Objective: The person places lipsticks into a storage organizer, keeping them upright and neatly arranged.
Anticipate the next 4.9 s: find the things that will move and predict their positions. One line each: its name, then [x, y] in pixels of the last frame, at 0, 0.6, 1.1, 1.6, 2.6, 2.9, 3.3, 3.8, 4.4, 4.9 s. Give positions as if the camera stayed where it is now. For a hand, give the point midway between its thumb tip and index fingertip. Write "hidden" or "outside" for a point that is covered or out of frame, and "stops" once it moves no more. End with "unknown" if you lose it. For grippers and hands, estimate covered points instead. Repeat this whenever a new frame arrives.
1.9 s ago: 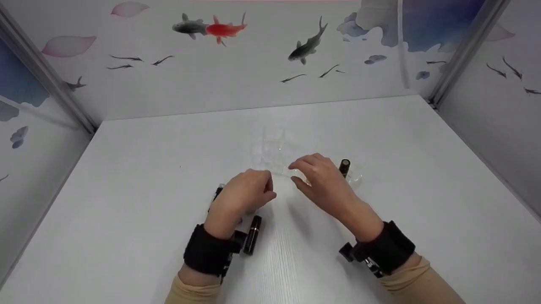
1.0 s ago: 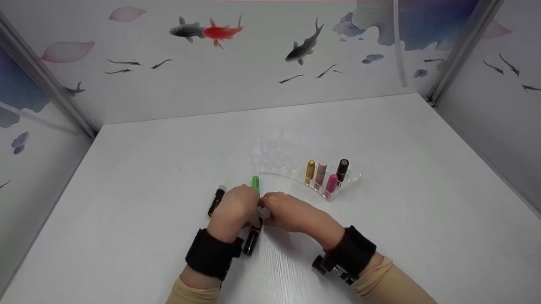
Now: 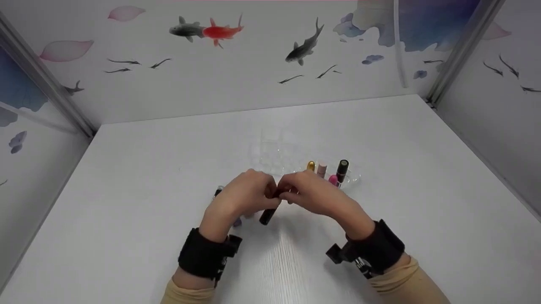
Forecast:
dark glossy lipstick with copper band: [270, 210] [286, 171] [294, 160] [297, 156] [300, 163] stops
left hand: [279, 201] [292, 171] [297, 160] [299, 158] [302, 172] [303, 173] [303, 174] [304, 175] [303, 177] [292, 169]
right hand: [283, 197] [292, 169] [298, 155] [303, 150] [302, 159] stops

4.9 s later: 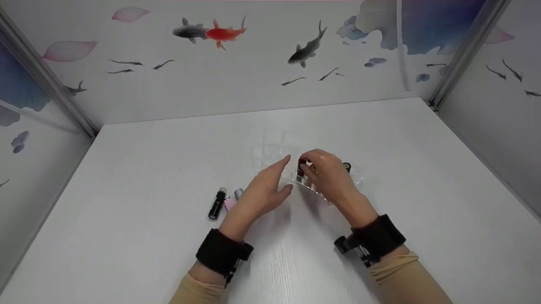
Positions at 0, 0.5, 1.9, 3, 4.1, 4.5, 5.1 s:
slim green lipstick: [257, 192] [257, 192] [259, 186] [286, 154] [291, 161] [290, 164] [291, 166]
left hand: [294, 171] [271, 165] [262, 191] [287, 155] [292, 170] stops
right hand: [306, 164] [301, 162] [267, 188] [290, 148] [295, 155] stops

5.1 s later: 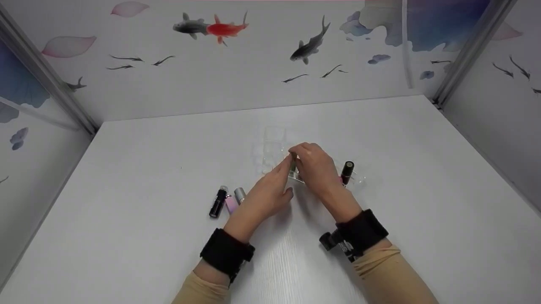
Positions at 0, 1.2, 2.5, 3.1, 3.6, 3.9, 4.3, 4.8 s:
silver lipstick: [240, 195] [240, 195] [240, 195] [245, 205] [254, 203] [259, 195] [266, 183] [271, 170]
left hand: [295, 172] [295, 176] [250, 180] [245, 195] unknown
right hand: [297, 156] [298, 157] [268, 190] [259, 211] [266, 210] [274, 203] [278, 191] [275, 169]

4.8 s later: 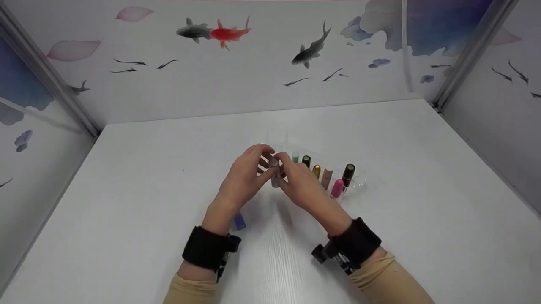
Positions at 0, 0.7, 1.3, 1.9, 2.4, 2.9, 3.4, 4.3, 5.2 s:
silver lipstick: [275, 172] [272, 160] [273, 153] [278, 156] [281, 159] [281, 164] [282, 165] [282, 167] [282, 162]
left hand: [279, 164] [278, 157] [273, 150] [278, 155] [283, 160] [283, 166] [284, 168] [284, 171] [239, 193]
right hand: [276, 172] [278, 158] [280, 154] [284, 155] [288, 157] [288, 162] [289, 163] [289, 164] [264, 188]

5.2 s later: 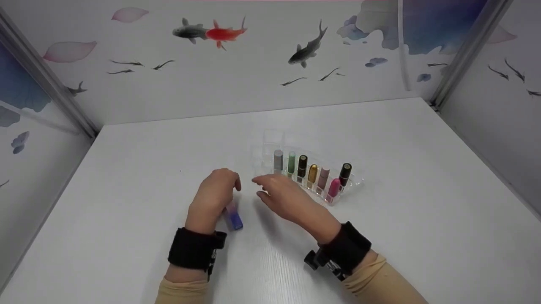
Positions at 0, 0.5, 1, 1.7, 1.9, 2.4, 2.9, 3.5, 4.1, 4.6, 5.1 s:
pink and blue gradient lipstick: [233, 215] [235, 216] [250, 200] [266, 171] [263, 163] [261, 155] [265, 155] [268, 158] [267, 160] stops
left hand: [236, 193] [236, 205] [249, 198] [270, 165] [268, 159] [268, 150] [269, 152] [270, 156] [271, 159] [270, 162] [271, 163]
right hand: [260, 188] [246, 216] [257, 205] [268, 169] [270, 166] [272, 156] [275, 157] [275, 160] [274, 162] [272, 166] [273, 167]

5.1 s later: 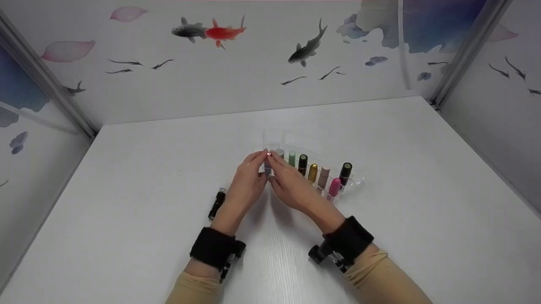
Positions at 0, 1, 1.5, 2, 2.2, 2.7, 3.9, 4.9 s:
black lipstick with clear silver tip: [217, 203] [217, 203] [217, 203] [217, 205] [218, 204] [236, 177] [330, 136] [337, 165]
left hand: [271, 163] [239, 177] [220, 194] [223, 195] [225, 191] [248, 168] [329, 138] [335, 159]
right hand: [273, 166] [262, 175] [242, 191] [232, 192] [233, 191] [249, 170] [332, 138] [338, 157]

